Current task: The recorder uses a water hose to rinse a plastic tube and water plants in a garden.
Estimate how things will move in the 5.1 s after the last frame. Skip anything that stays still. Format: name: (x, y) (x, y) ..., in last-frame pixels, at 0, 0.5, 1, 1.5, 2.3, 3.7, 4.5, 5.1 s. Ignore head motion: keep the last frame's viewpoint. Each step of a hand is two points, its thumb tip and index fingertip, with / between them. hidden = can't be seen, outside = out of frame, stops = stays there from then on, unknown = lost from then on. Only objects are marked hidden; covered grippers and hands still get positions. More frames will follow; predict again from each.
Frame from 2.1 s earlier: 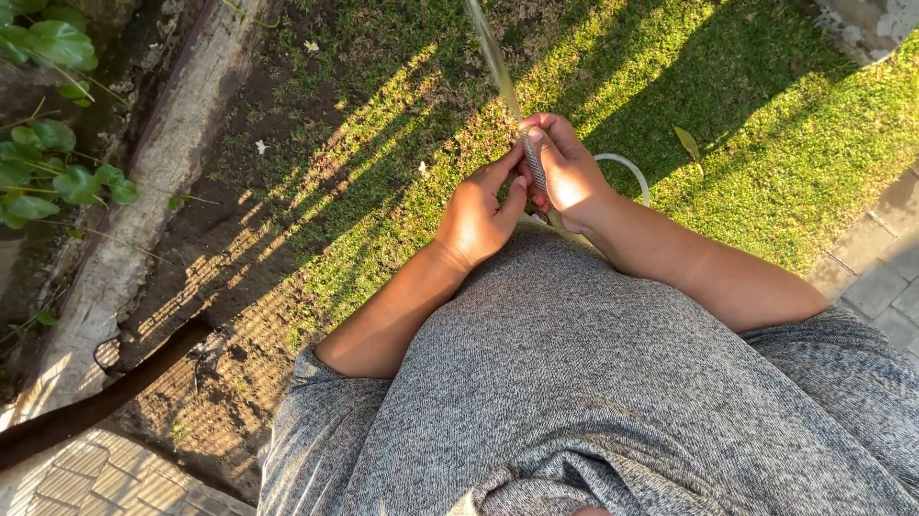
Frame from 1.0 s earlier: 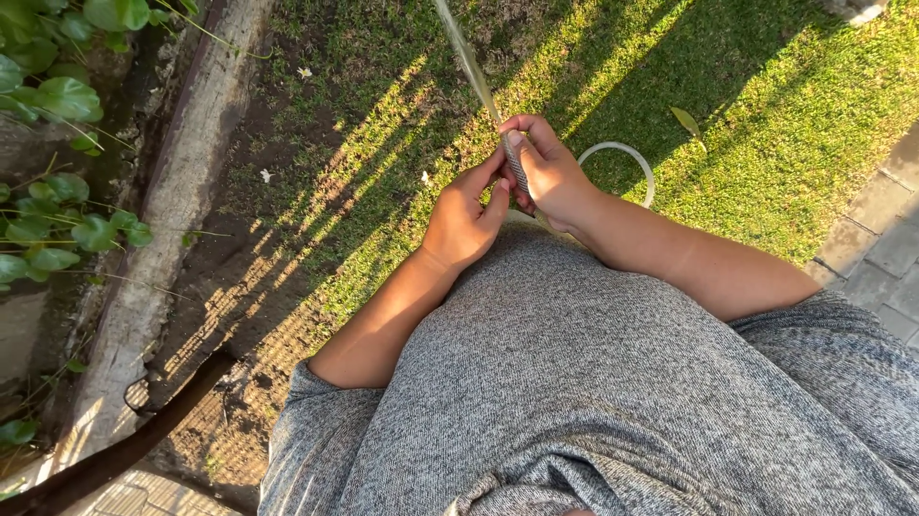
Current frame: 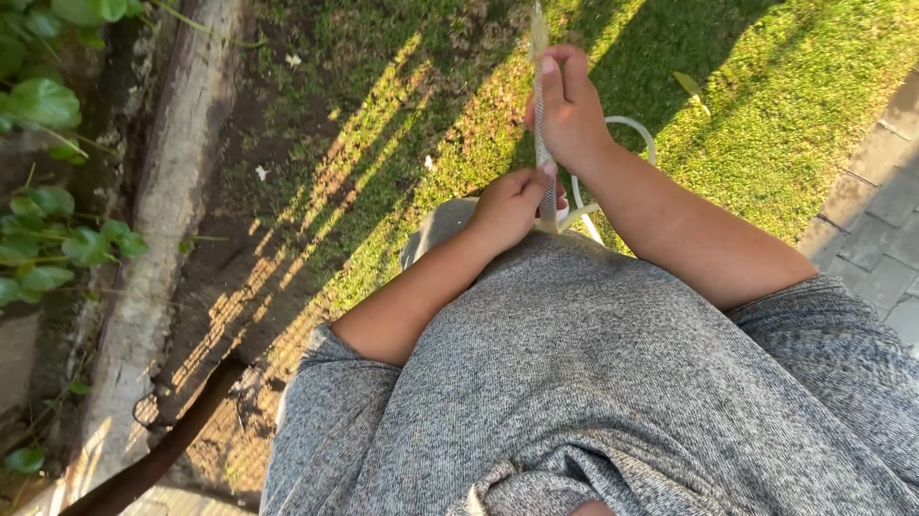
translucent braided garden hose: (543, 151) (535, 147) (587, 166) (679, 200) (767, 242) (392, 353) (299, 312) (239, 197)
left hand: (549, 168)/(561, 192) (545, 185)/(547, 214) (552, 169)/(555, 152) (672, 197)/(673, 174) (765, 267)/(764, 224) (376, 372)/(365, 337) (312, 337)/(298, 309) (302, 232)/(286, 208)
right hand: (542, 64)/(539, 58) (534, 90)/(529, 82) (604, 105)/(592, 102) (702, 148)/(685, 145) (772, 205)/(756, 192) (365, 338)/(352, 326) (266, 305)/(253, 297) (193, 185)/(177, 178)

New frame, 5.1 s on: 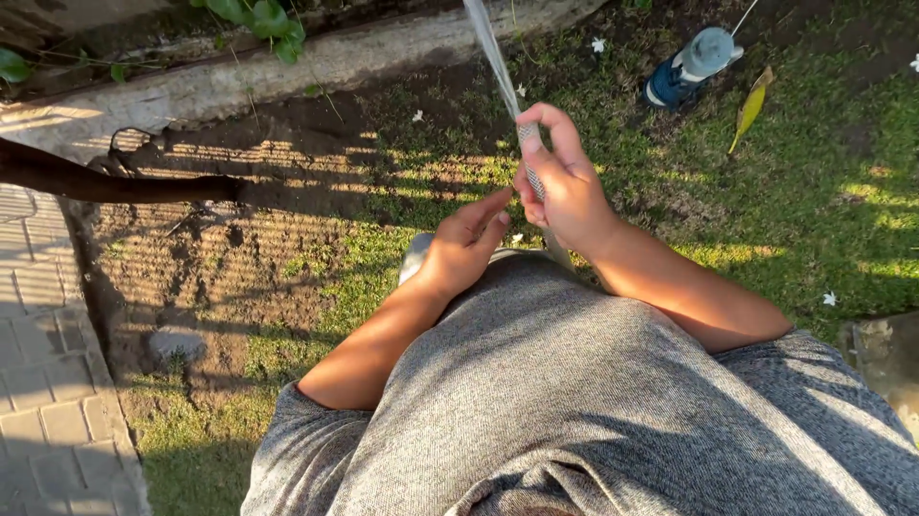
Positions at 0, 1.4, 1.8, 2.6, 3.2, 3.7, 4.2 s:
translucent braided garden hose: (534, 175) outside outside outside outside outside outside
left hand: (505, 219)/(507, 193) outside/(505, 12) outside outside outside outside outside
right hand: (529, 142)/(517, 125) outside outside outside outside outside outside

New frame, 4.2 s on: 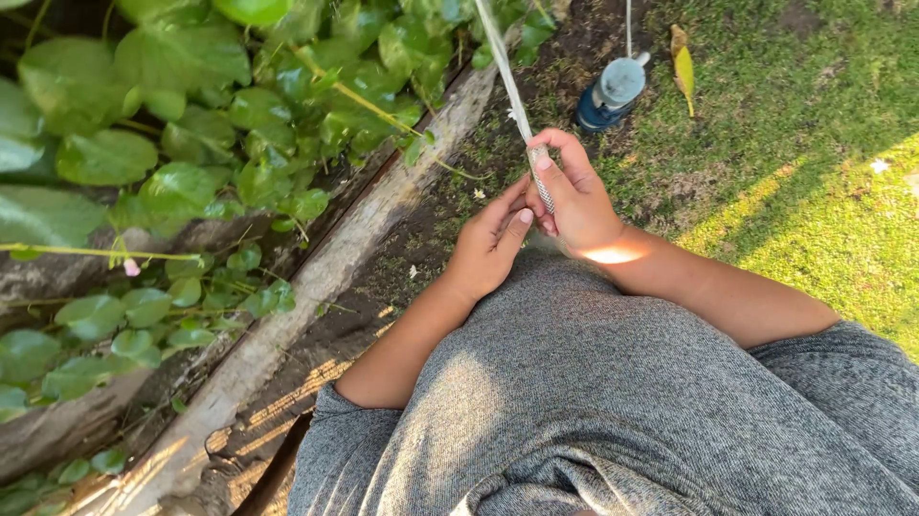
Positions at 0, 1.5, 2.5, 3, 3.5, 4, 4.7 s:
translucent braided garden hose: (543, 189) (726, 116) (700, 53) (692, 52) (712, 62) (720, 66) (686, 62)
left hand: (528, 217)/(526, 177) (705, 147)/(694, 111) (670, 104)/(680, 65) (660, 103)/(671, 57) (669, 111)/(681, 67) (673, 114)/(682, 75) (652, 115)/(661, 72)
right hand: (541, 160)/(529, 147) (727, 78)/(707, 75) (711, 17)/(698, 6) (702, 20)/(693, 6) (727, 25)/(719, 7) (744, 24)/(739, 9) (698, 33)/(690, 17)

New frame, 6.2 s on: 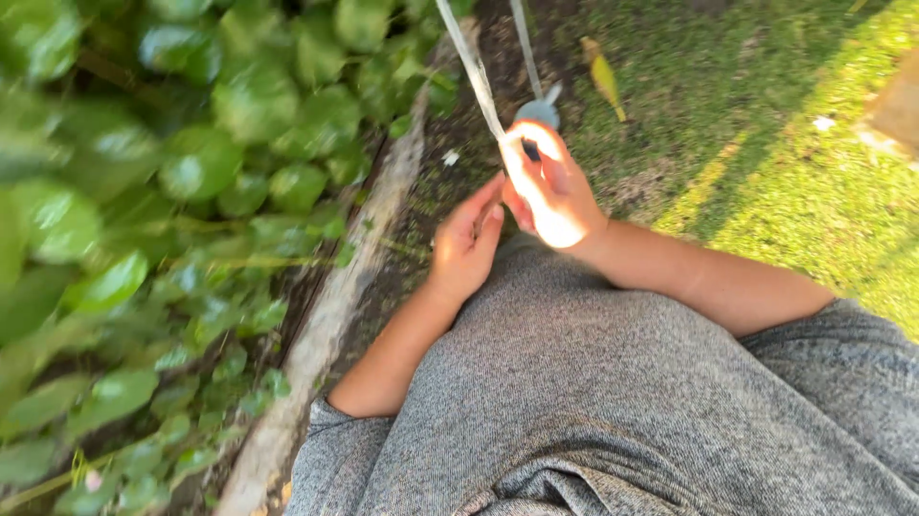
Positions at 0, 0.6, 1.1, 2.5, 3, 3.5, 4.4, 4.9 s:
translucent braided garden hose: (517, 175) (742, 116) (738, 82) outside outside outside outside outside
left hand: (499, 213)/(497, 179) (725, 156)/(745, 121) (710, 131)/(715, 102) outside outside outside outside outside
right hand: (514, 157)/(506, 140) (748, 97)/(737, 77) (743, 64)/(731, 48) outside outside outside outside outside

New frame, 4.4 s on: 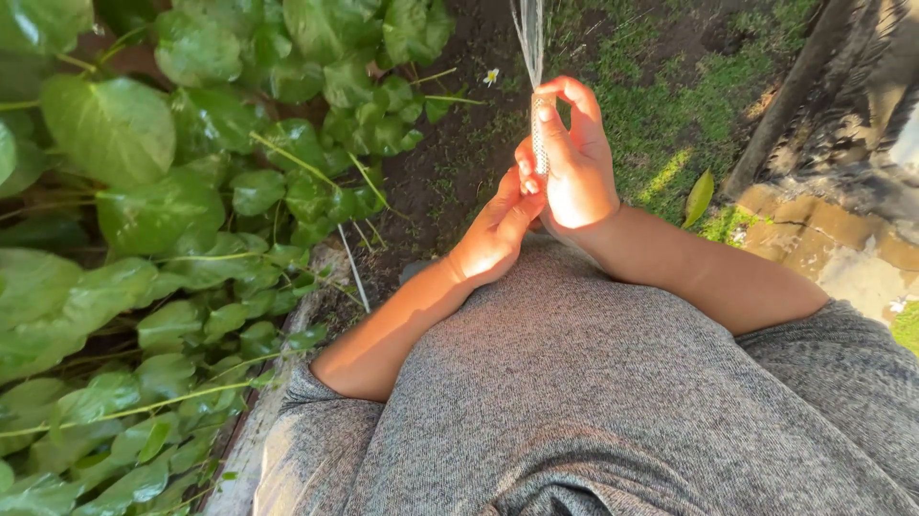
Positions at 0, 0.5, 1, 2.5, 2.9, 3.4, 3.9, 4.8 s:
translucent braided garden hose: (540, 146) (570, 83) (532, 78) (568, 12) outside outside outside outside
left hand: (535, 198)/(547, 174) (567, 126)/(568, 100) (529, 102)/(548, 85) (561, 27)/(571, 10) (574, 14)/outside (570, 12)/outside outside outside
right hand: (544, 111)/(544, 93) (579, 40)/(571, 25) (541, 44)/(531, 20) outside outside outside outside outside

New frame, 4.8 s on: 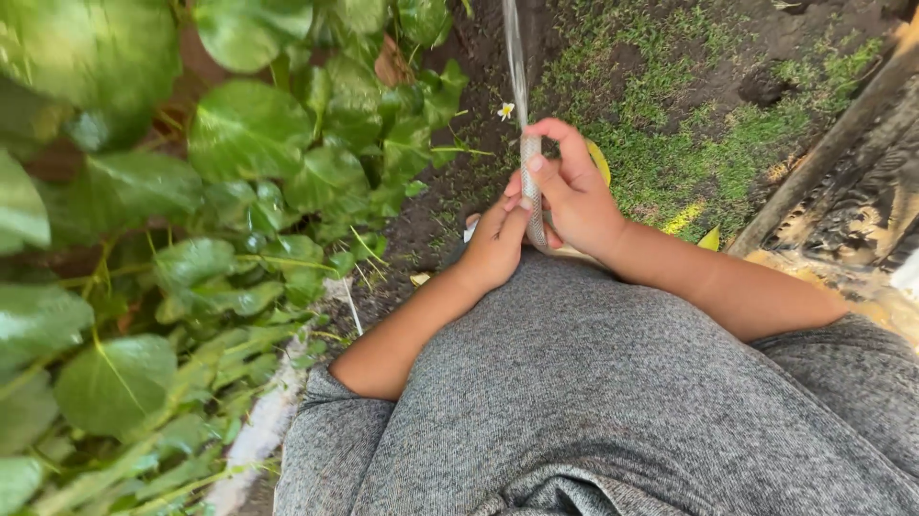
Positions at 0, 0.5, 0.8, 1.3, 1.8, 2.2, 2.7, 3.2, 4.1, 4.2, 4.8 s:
translucent braided garden hose: (531, 189) (579, 115) (589, 92) (616, 101) (639, 138) (647, 145) (648, 144) (642, 135) (645, 135) (645, 134) (636, 130)
left hand: (526, 205)/(538, 176) (571, 137)/(580, 103) (586, 110)/(585, 67) (612, 120)/(625, 95) (624, 157)/(635, 121) (635, 160)/(657, 144) (630, 161)/(653, 139) (628, 152)/(651, 140) (630, 149)/(645, 109) (631, 148)/(647, 110) (621, 147)/(640, 121)
right hand: (534, 161)/(528, 132) (586, 77)/(576, 46) (594, 55)/(576, 27) (632, 60)/(617, 33) (662, 105)/(663, 72) (674, 116)/(676, 84) (673, 115)/(677, 81) (668, 104)/(668, 72) (672, 102)/(674, 70) (671, 100)/(672, 69) (666, 95)/(660, 68)

